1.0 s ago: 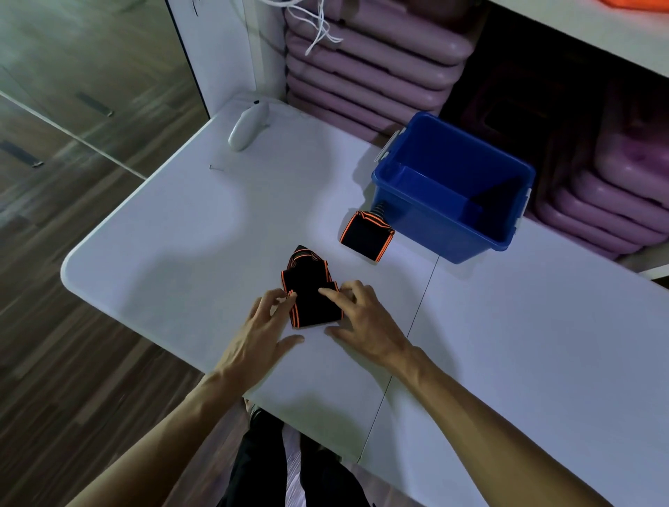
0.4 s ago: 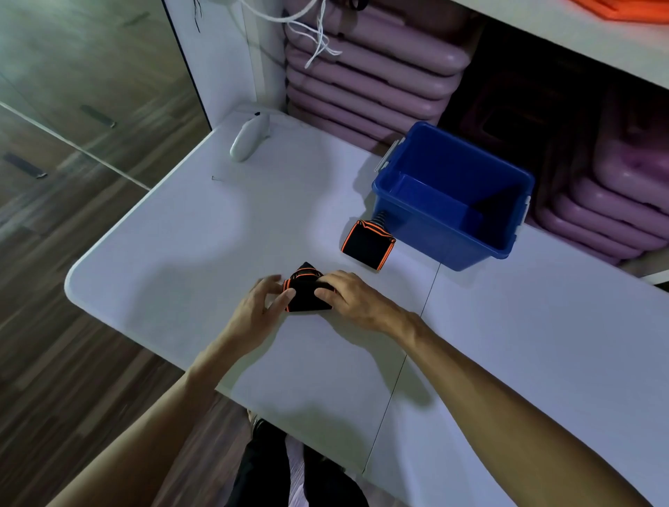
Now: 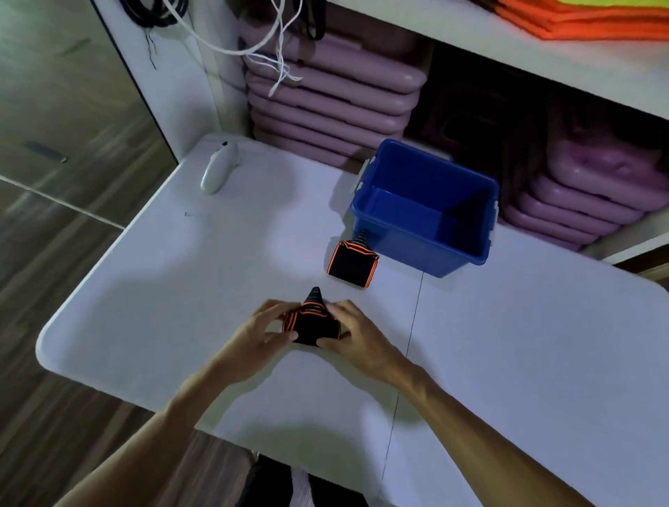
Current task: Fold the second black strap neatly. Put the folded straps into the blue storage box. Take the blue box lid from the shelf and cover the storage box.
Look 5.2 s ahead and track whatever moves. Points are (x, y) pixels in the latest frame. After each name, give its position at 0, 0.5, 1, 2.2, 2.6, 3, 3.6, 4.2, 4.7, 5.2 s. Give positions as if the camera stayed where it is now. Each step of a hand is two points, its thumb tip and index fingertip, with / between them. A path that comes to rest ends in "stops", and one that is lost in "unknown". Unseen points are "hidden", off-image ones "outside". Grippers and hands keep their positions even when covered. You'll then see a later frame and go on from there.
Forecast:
black strap with orange trim: (313, 323) (372, 245) (399, 187) (393, 190) (393, 190) (393, 190) (393, 190) (393, 190) hidden hidden
black strap with orange trim: (353, 263) (353, 263) (353, 263) (356, 264) (389, 246) (448, 196) (429, 195) (479, 158) hidden hidden
left hand: (295, 331)/(301, 306) (359, 238)/(374, 210) (371, 188)/(369, 168) (341, 274)/(350, 244) (360, 245)/(369, 214) (387, 184)/(379, 155) (380, 182)/(372, 154) outside unknown
right hand: (316, 340)/(321, 299) (382, 260)/(396, 227) (403, 203)/(409, 180) (351, 280)/(373, 243) (383, 267)/(406, 236) (448, 222)/(458, 192) (427, 221)/(438, 186) outside unknown

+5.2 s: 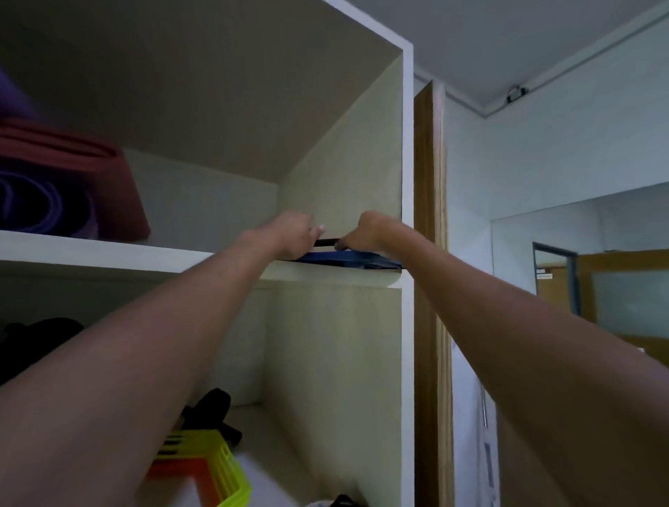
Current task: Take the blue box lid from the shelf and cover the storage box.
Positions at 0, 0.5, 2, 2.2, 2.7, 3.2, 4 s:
blue box lid with black handle: (343, 257) (340, 278) outside hidden outside outside outside
left hand: (320, 228)/(305, 230) (340, 257)/(333, 228) outside unknown
right hand: (340, 242)/(355, 245) (353, 275)/(359, 273) outside outside outside outside outside

